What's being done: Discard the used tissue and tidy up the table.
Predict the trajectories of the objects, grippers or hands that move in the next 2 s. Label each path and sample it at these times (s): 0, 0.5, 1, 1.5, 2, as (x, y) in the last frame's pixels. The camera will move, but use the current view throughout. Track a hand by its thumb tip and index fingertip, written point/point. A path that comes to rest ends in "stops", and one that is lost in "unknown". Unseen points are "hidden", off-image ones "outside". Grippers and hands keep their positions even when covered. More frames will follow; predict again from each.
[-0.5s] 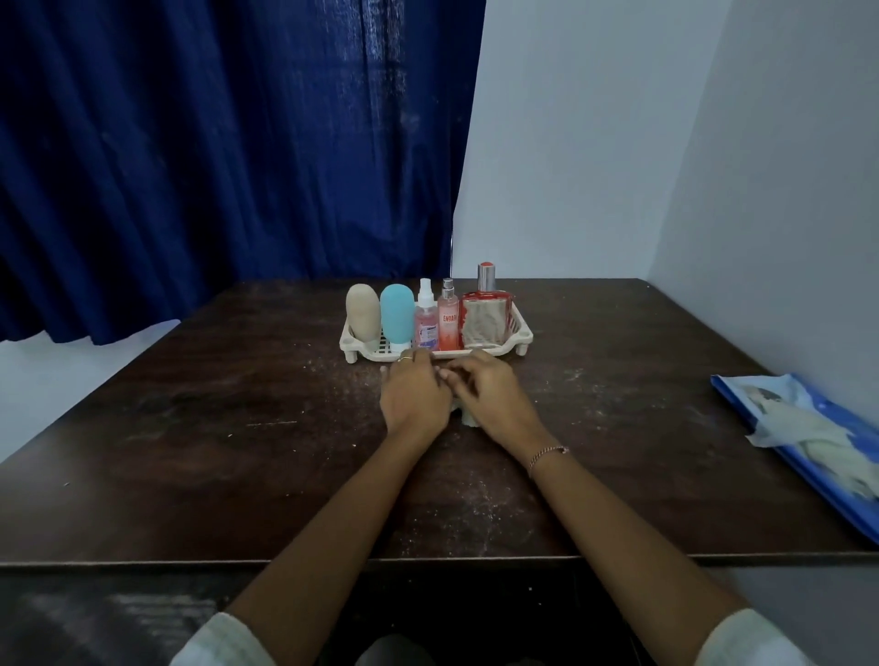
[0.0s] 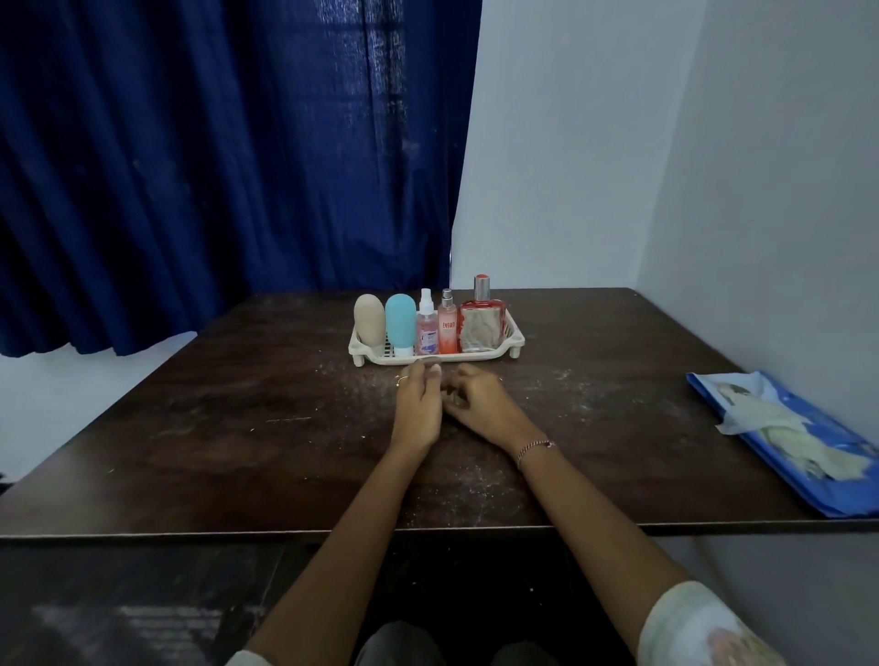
crumpled white tissue: (479, 397) (495, 389) (662, 399) (675, 407) (689, 400)
left hand: (434, 366)/(443, 370) (441, 385)/(410, 357) (446, 389)/(407, 365) (449, 392)/(413, 367) (453, 394)/(426, 362)
right hand: (439, 398)/(435, 384) (498, 379)/(496, 375) (669, 400)/(651, 381) (685, 402)/(673, 388) (462, 381)/(476, 348)

